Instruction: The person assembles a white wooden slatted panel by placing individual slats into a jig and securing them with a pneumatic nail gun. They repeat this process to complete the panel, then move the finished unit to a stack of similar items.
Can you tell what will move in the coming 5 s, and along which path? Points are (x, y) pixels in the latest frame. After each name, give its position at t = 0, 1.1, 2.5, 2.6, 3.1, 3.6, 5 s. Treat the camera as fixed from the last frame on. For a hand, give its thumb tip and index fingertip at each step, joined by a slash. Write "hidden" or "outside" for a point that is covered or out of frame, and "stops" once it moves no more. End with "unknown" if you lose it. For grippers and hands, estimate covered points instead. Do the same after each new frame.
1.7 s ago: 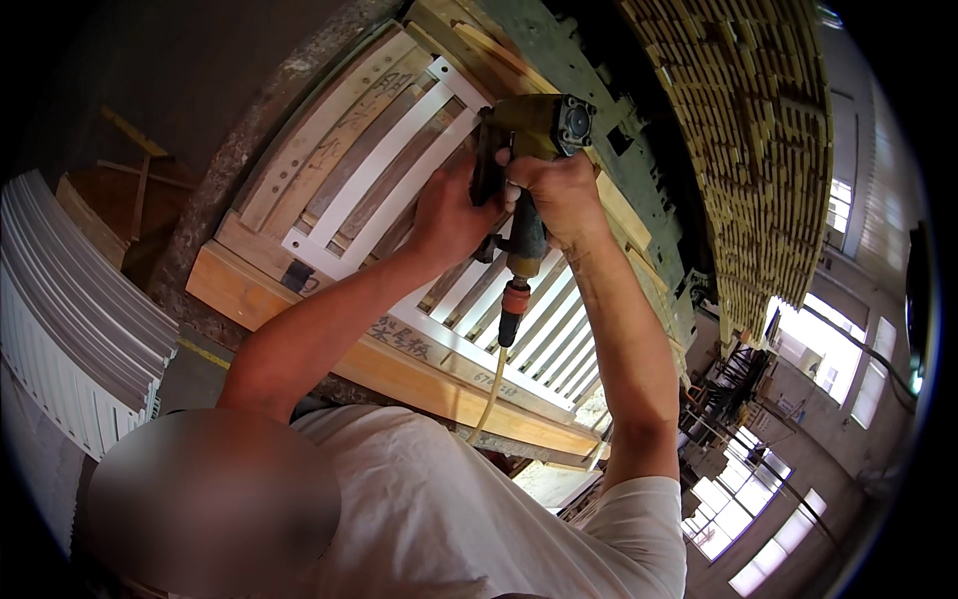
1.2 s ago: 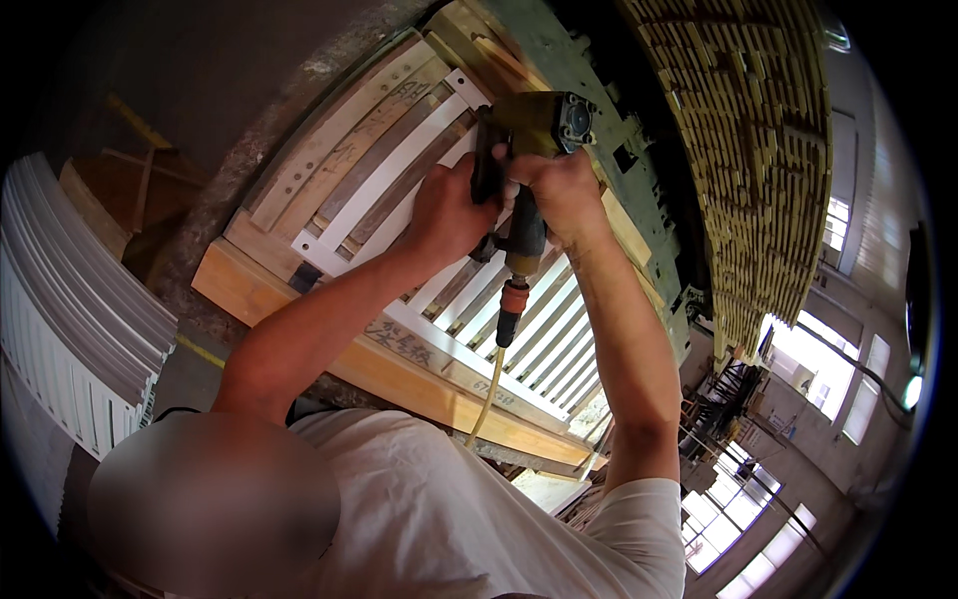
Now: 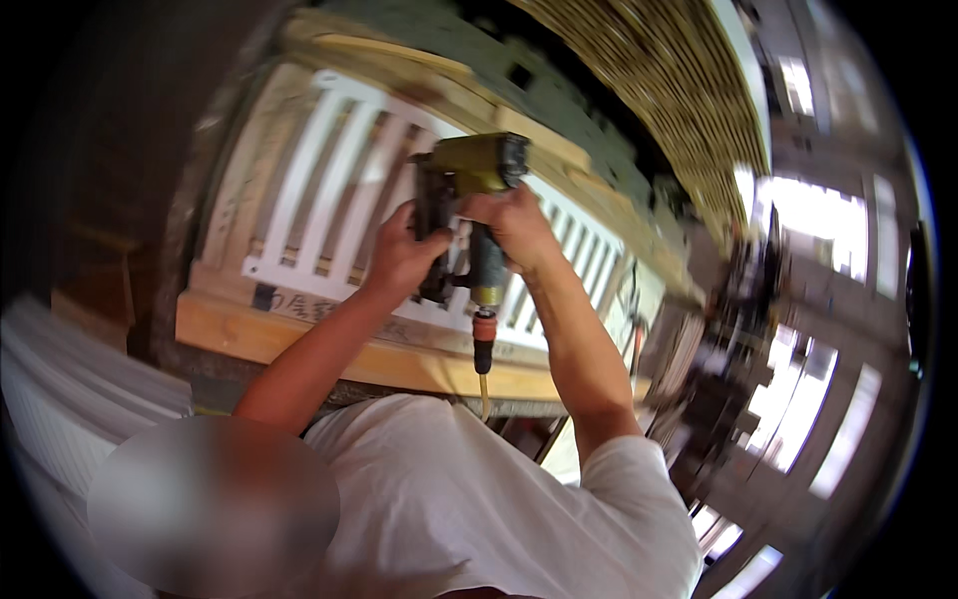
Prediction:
green pneumatic nail gun: (472, 198) (614, 317) (613, 365) (616, 368) (605, 391) (596, 376) (574, 369)
left hand: (453, 231)/(440, 208) (559, 279)/(563, 267) (573, 404)/(625, 381) (589, 391)/(635, 362) (576, 396)/(577, 359) (573, 390)/(569, 363) (553, 391)/(547, 358)
right hand: (461, 207)/(461, 208) (603, 330)/(609, 311) (603, 366)/(606, 340) (608, 373)/(610, 345) (608, 394)/(605, 382) (597, 379)/(592, 371) (574, 380)/(570, 368)

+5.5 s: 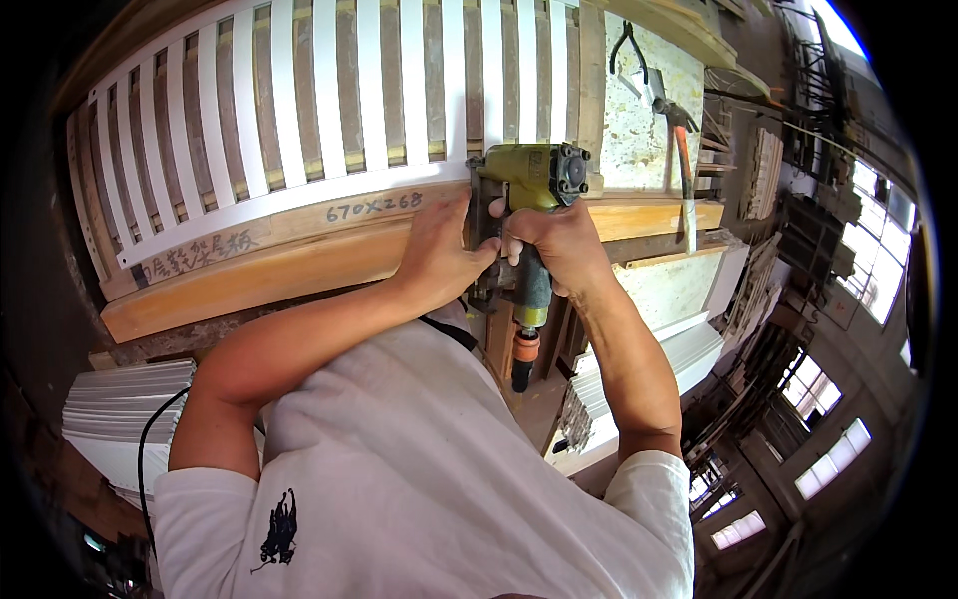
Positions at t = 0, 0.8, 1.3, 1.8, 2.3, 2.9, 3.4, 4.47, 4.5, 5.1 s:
green pneumatic nail gun: (522, 204) (481, 204) (442, 207) (409, 209) (368, 214) (325, 221) (297, 228) (236, 236) (237, 235) (204, 240)
left hand: (501, 244)/(478, 196) (459, 252)/(426, 198) (418, 255)/(392, 205) (391, 261)/(365, 214) (354, 267)/(335, 220) (323, 272)/(305, 224) (298, 276)/(275, 232) (259, 280)/(226, 240) (259, 280)/(227, 238) (235, 282)/(195, 238)
right hand: (510, 224)/(502, 205) (464, 227)/(456, 208) (420, 233)/(412, 217) (380, 242)/(373, 223) (339, 249)/(333, 224) (296, 253)/(291, 239) (268, 261)/(262, 242) (214, 272)/(213, 259) (215, 272)/(214, 260) (187, 275)/(183, 259)

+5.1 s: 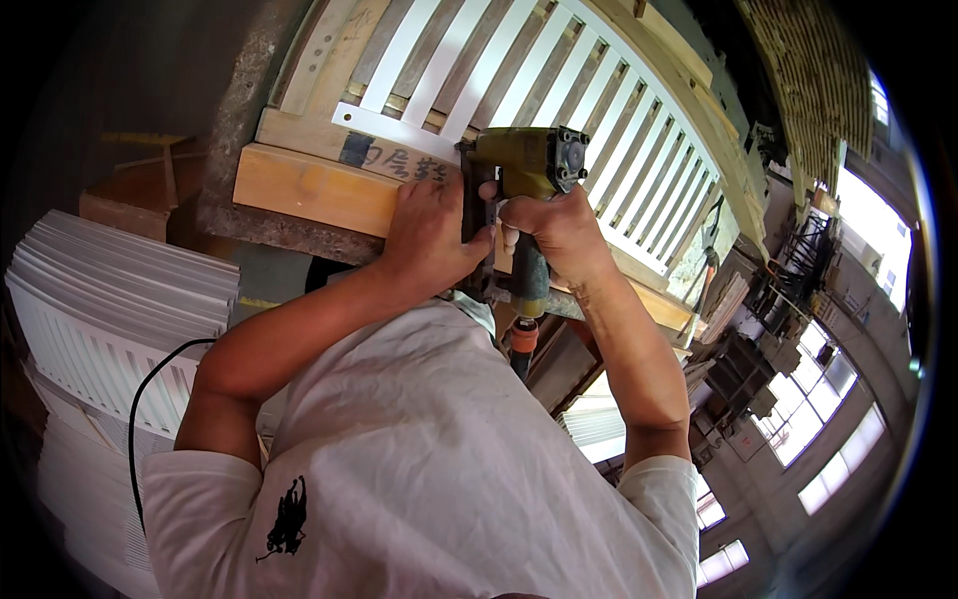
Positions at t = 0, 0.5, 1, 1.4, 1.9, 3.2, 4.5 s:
green pneumatic nail gun: (519, 190) (511, 182) (480, 164) (475, 160) (436, 139) (652, 239) hidden
white slatted panel: (566, 108) (566, 108) (566, 108) (566, 108) (566, 108) (566, 108) (626, 139)
left hand: (484, 233)/(471, 169) (482, 229)/(468, 171) (462, 215)/(436, 156) (463, 215)/(432, 155) (436, 191)/(400, 148) (390, 166)/(378, 123) (664, 93)/(674, 62)
right hand: (506, 211)/(495, 190) (497, 207)/(491, 197) (472, 194)/(455, 170) (465, 188)/(456, 178) (432, 168)/(422, 156) (636, 231)/(637, 219) (742, 217)/(770, 213)

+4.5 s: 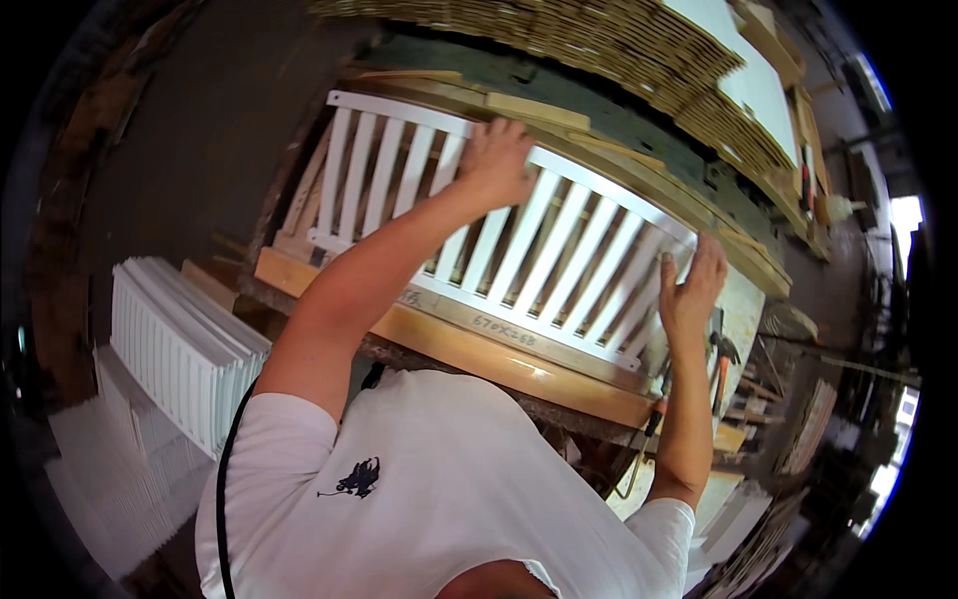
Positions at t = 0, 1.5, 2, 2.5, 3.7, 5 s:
white slatted panel: (501, 225) (154, 370) (156, 359) hidden (173, 333) (173, 333)
long white rail with end holes: hidden hidden hidden hidden (705, 442) (492, 313)
long white rail with end holes: hidden hidden hidden hidden (728, 419) (549, 107)
left hand: (529, 173)/(527, 142) (185, 426)/(183, 422) (182, 398)/(170, 391) (406, 351)/(422, 334) (653, 445)/(660, 430) (479, 315)/(485, 277)
right hand: (669, 255)/(702, 232) (198, 333)/(209, 325) (245, 346)/(255, 314) (618, 414)/(640, 411) (608, 451)/(623, 447) (567, 368)/(570, 341)

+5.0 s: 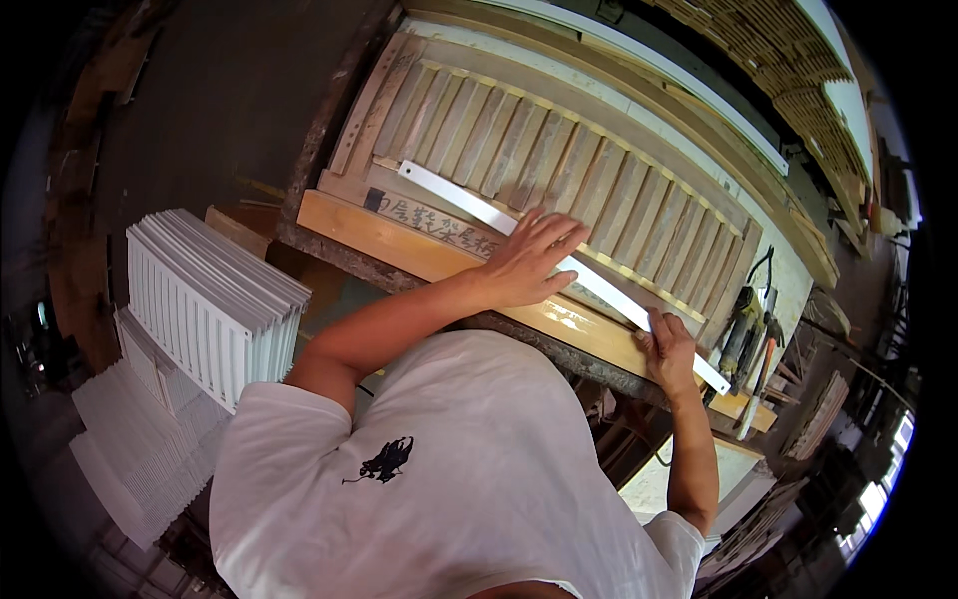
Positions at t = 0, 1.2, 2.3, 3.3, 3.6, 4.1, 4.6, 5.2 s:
long white rail with end holes: (576, 270) (557, 262) stops
bundle of white slats: hidden hidden hidden (749, 277) (738, 264) (719, 249) (700, 229) (668, 205)
left hand: (573, 275)/(585, 234) (785, 163)/(784, 142) (832, 106)/(835, 102) (702, 279)/(692, 274) (695, 258)/(680, 231) (675, 237)/(660, 201) (656, 217)/(640, 191) (620, 200)/(617, 165)

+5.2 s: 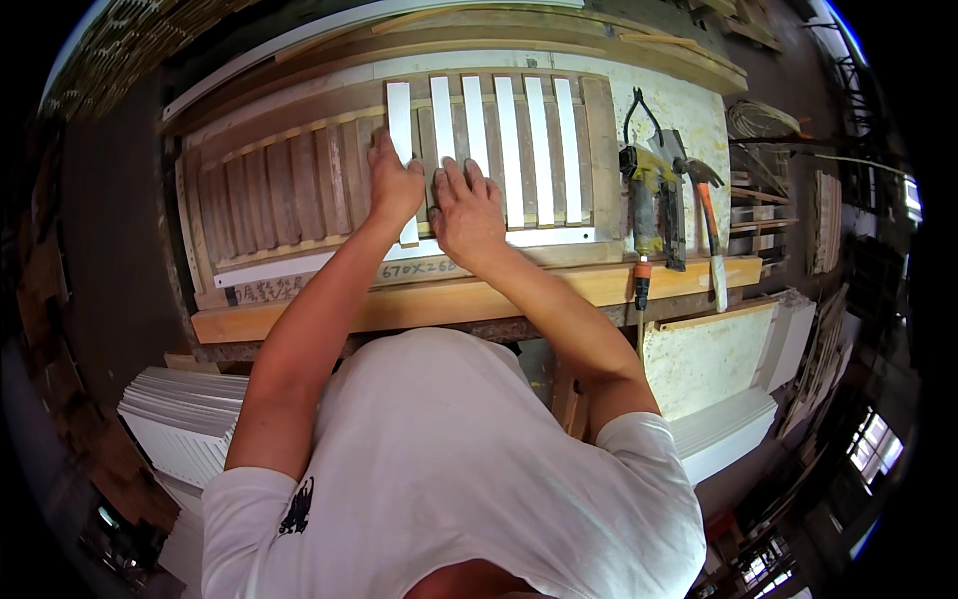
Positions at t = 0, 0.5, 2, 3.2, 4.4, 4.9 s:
bundle of white slats: (401, 153) (377, 150) (367, 173) stops
short white slat: (445, 142) (406, 185) stops
short white slat: hidden (411, 142) (347, 207) stops
bundle of white slats: hidden hidden hidden outside (330, 162) (327, 172)
left hand: (413, 161)/(392, 132) (390, 156)/(364, 124) outside (432, 54)/(462, 46) (334, 191)/(315, 174) (329, 189)/(303, 171)
right hand: (440, 210)/(442, 171) (405, 225)/(411, 180) unknown

